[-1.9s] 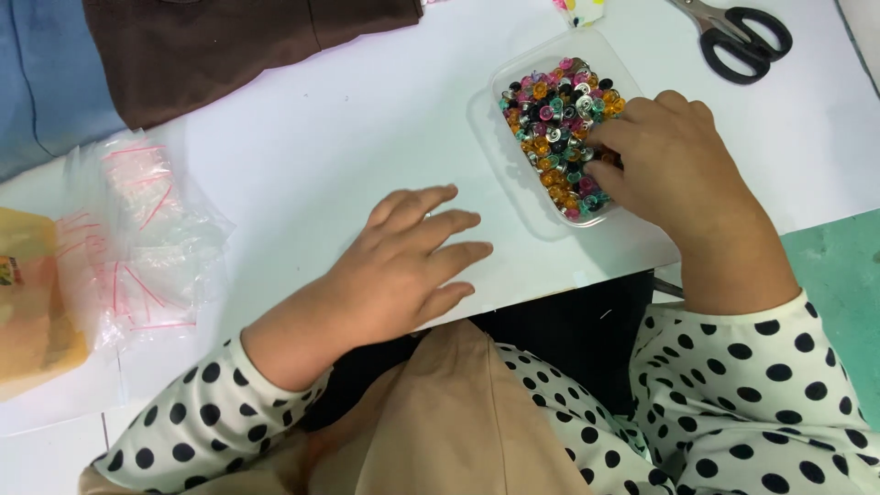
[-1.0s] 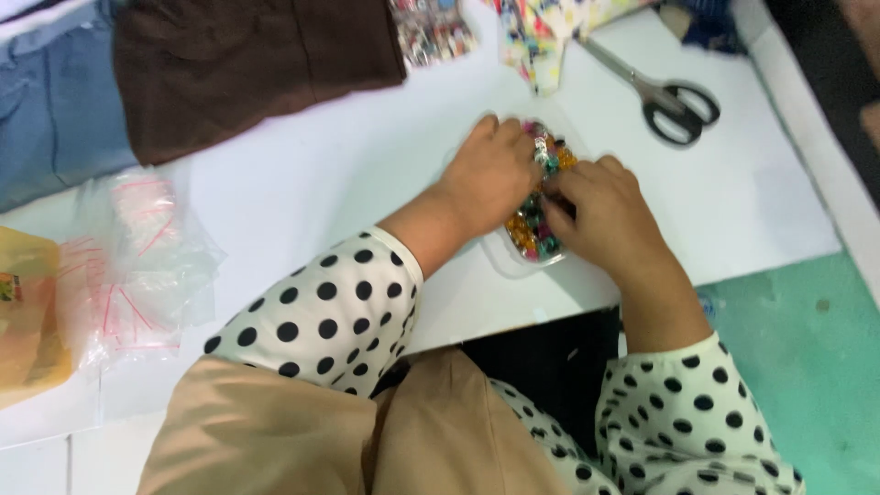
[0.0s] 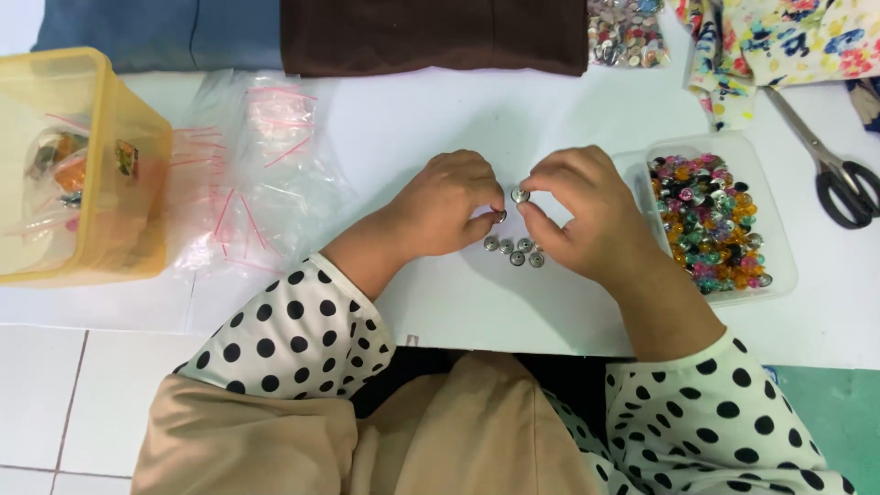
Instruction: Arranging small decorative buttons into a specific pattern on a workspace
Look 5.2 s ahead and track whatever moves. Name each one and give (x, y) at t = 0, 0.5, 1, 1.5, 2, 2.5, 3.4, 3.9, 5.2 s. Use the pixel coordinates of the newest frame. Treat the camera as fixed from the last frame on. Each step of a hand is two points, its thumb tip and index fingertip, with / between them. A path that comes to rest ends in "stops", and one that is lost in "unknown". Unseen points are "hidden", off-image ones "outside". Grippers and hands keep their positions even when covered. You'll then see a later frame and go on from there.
silver button: (491, 243) (491, 243) (491, 243) (493, 236) (493, 236) (493, 236) (519, 232) hidden hidden
silver button: hidden (547, 248) (547, 248) (547, 248) (547, 248) (547, 248) (547, 248) (547, 248) (528, 241)
dark-rimmed silver button: (499, 216) (486, 210) (503, 216) (507, 229) (507, 231) (515, 234) (536, 230) hidden (507, 224)
dark-rimmed silver button: (520, 194) (521, 208) (523, 218) (534, 223) (534, 223) (532, 227) hidden hidden hidden
left hand: (491, 217)/(490, 213) (479, 203)/(475, 205) (480, 202)/(507, 207) (477, 221)/(507, 222) (496, 264)/(498, 223) (501, 261)/(507, 228) (523, 306)/(545, 247) (521, 287)/(544, 230) (510, 260)/(506, 215)
right hand: (524, 197)/(525, 189) (529, 215)/(521, 200) (552, 215)/(519, 207) (563, 210)/(532, 211) (565, 212)/(534, 216) (561, 210)/(535, 220) (561, 257)/(561, 259) (579, 282)/(579, 271) (517, 242)/(524, 221)

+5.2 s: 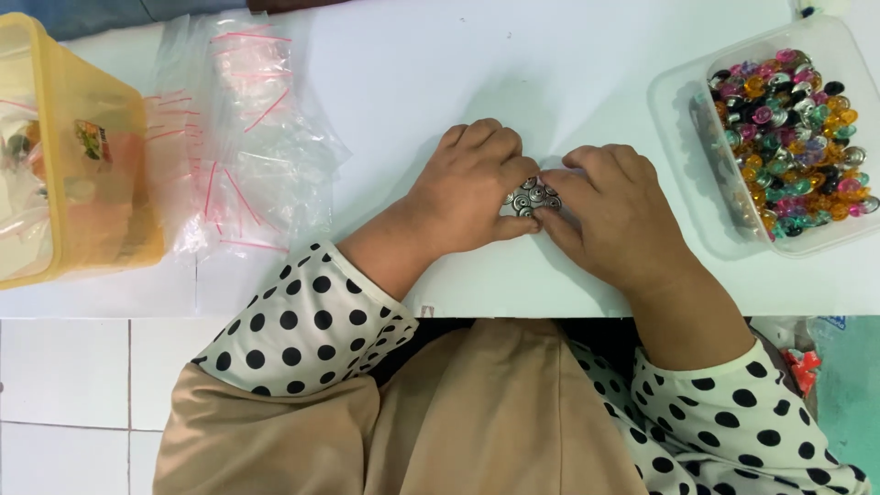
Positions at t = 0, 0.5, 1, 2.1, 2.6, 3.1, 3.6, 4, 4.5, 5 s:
silver button: hidden (506, 194) (511, 202) (506, 201) (507, 198) (509, 198) (521, 204) (521, 205) (506, 200) (502, 201)
silver button: (520, 202) (522, 199) (522, 202) (520, 200) (521, 202) (521, 202) (548, 199) (536, 201) (521, 203) (518, 203)
dark-rimmed silver button: (525, 212) (528, 210) (538, 209) (541, 208) (543, 209) (543, 209) (544, 211) (543, 210) (544, 203) (548, 212)
silver button: (553, 201) (580, 197) (576, 194) (577, 196) (576, 196) (579, 201) (580, 199) (577, 199) hidden hidden
right hand: (539, 205)/(547, 180) (612, 179)/(590, 175) (587, 190)/(571, 177) (587, 200)/(575, 182) (587, 195)/(577, 189) (596, 193)/(578, 195) (564, 212)/(564, 177) (560, 210)/(565, 181) (564, 210)/(562, 190) (568, 209)/(556, 202)

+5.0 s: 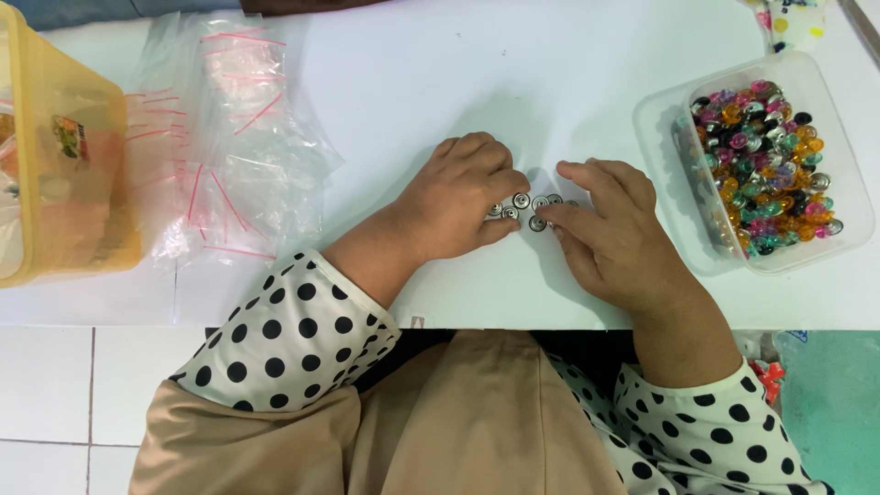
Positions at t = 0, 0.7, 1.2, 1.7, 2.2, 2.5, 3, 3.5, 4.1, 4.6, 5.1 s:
silver button: (494, 210) (494, 209) (493, 206) (503, 213) (506, 216) (513, 212) stops
silver button: (509, 213) (509, 211) (511, 212) (520, 214) (521, 214) (528, 220) (526, 217) stops
left hand: (510, 224)/(516, 190) (509, 222)/(516, 187) (488, 222)/(487, 194) (495, 222)/(498, 203) (496, 224)/(501, 204) (505, 217)/(499, 199) (566, 333)/(572, 286) (668, 442)/(719, 355) (764, 165)/(784, 167) (746, 157)/(758, 145) (759, 148)/(765, 153)
right hand: (558, 221)/(546, 213) (585, 201)/(567, 198) (595, 199)/(575, 211) (621, 196)/(585, 198) (551, 212)/(522, 208) (556, 213)/(531, 212) (585, 316)/(577, 303) (728, 423)/(728, 370) (811, 152)/(790, 142) (791, 171)/(787, 150) (801, 166)/(803, 155)

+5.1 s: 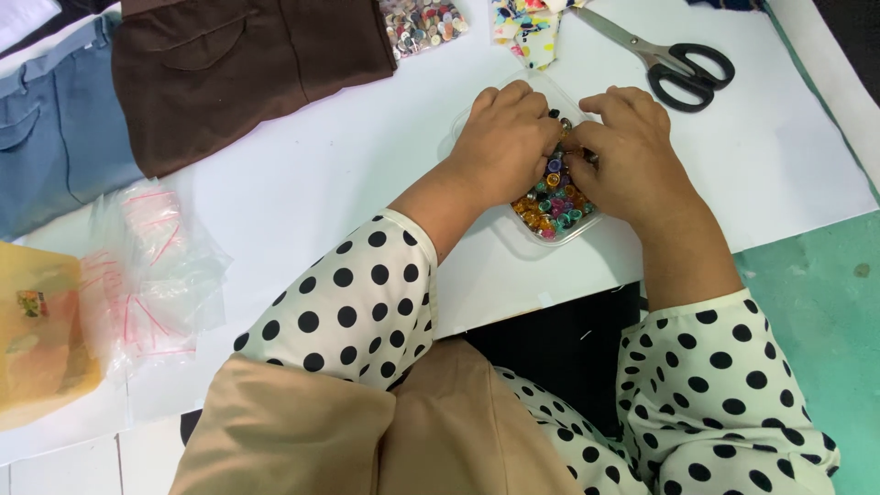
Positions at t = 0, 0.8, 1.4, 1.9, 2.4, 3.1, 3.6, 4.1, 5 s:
dark-rimmed silver button: hidden hidden (346, 220) (338, 241) (348, 240) (351, 248) (349, 248) (354, 250) (361, 253)
dark-rimmed silver button: hidden hidden (331, 233) (348, 223) (363, 225) (369, 232) (370, 232) (380, 237) (380, 238)
left hand: (537, 152)/(542, 154) (509, 190)/(524, 184) (334, 218)/(355, 216) (335, 234)/(344, 237) (337, 233)/(346, 231) (346, 243)/(341, 248) (356, 253)/(350, 237) (395, 282)/(376, 223) (380, 271)/(360, 235)
right hand: (575, 154)/(570, 146) (571, 154)/(573, 142) (350, 223)/(352, 224) (368, 224)/(363, 219) (382, 227)/(379, 222) (401, 212)/(380, 228) (406, 207)/(388, 212) (414, 282)/(403, 233) (415, 242)/(405, 231)

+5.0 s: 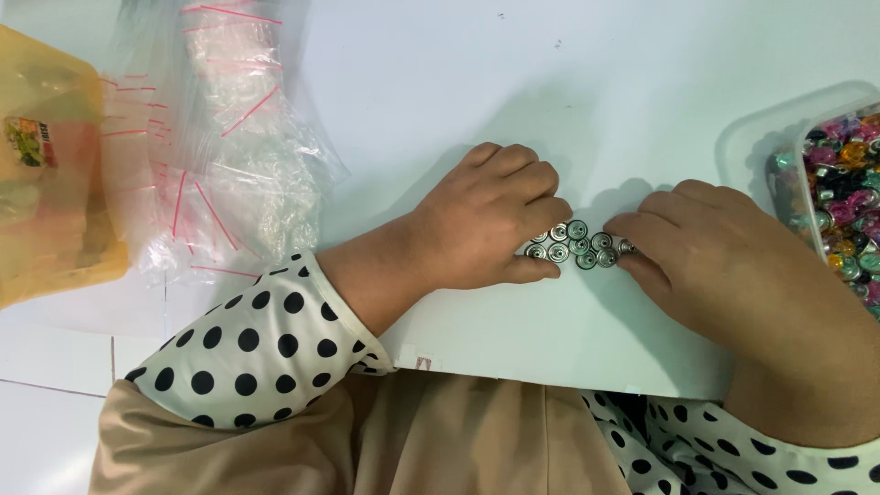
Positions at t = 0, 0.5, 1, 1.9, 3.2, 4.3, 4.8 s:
silver button: (623, 246) (619, 232) (598, 226) hidden hidden (606, 216) (602, 219)
left hand: (552, 268)/(553, 213) (528, 266)/(534, 213) (528, 266)/(534, 220) (538, 251)/(538, 235) (544, 263)/(549, 244) (552, 289)/(575, 252) (553, 270)/(577, 252)
right hand: (627, 256)/(614, 233) (644, 232)/(610, 219) (619, 241)/(600, 227) (613, 231)/(587, 233) (577, 242)/(583, 222) (626, 250)/(626, 211) (621, 262)/(621, 218)

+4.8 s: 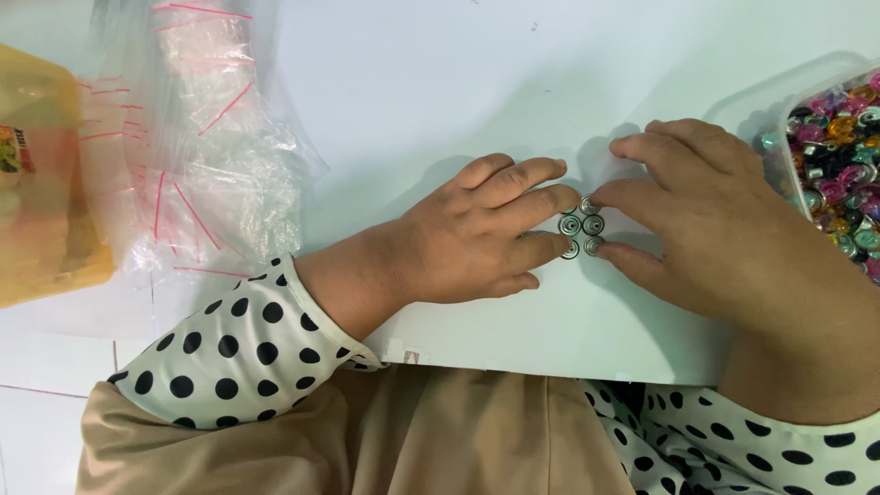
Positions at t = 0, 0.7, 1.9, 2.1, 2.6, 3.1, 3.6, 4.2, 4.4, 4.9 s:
silver button: hidden (520, 240) (518, 234) (516, 231) (505, 226) (505, 226) (506, 225) (510, 219) (508, 220) hidden
dark-rimmed silver button: (569, 249) (569, 252) (557, 226) stops
silver button: (594, 246) (593, 249) (578, 223) (576, 225) (596, 248) (599, 245) (616, 231) (630, 208) (630, 208) hidden
left hand: (539, 258)/(562, 239) (511, 261)/(533, 196) (539, 253)/(536, 192) (544, 237)/(529, 192) (510, 254)/(525, 189) (495, 240)/(514, 194) (493, 236)/(509, 198) (498, 220)/(508, 193) (501, 222)/(505, 196) (500, 201)/(507, 228)
right hand: (609, 248)/(607, 203) (620, 187)/(603, 169) (568, 234)/(570, 195) (561, 237)/(565, 199) (610, 240)/(611, 190) (608, 252)/(614, 198) (626, 235)/(637, 198) (660, 199)/(651, 186) (652, 213)/(663, 197) (626, 211)/(599, 220)

